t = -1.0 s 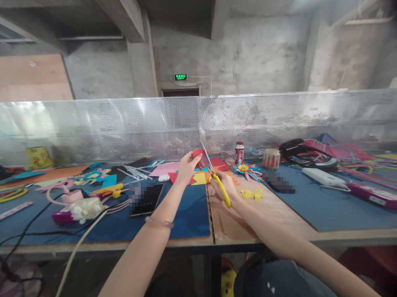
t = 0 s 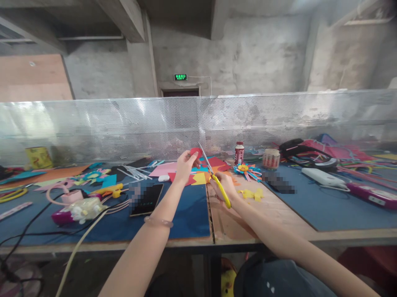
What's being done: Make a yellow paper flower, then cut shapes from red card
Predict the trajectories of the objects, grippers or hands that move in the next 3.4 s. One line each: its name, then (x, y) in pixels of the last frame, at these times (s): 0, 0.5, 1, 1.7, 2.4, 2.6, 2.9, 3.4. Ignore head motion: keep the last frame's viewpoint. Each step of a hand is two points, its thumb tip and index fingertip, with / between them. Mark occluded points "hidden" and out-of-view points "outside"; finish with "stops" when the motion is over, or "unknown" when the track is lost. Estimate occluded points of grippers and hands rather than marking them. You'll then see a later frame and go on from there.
left hand: (198, 153)/(198, 156) (197, 153)/(197, 155) (195, 152)/(195, 155) (194, 151)/(192, 154) stops
right hand: (241, 202)/(226, 191) (243, 204)/(228, 189) (241, 202)/(229, 184) (241, 204)/(226, 187) (213, 181)/(209, 187) (212, 180)/(209, 187) (212, 180)/(208, 186) (212, 179)/(206, 184)

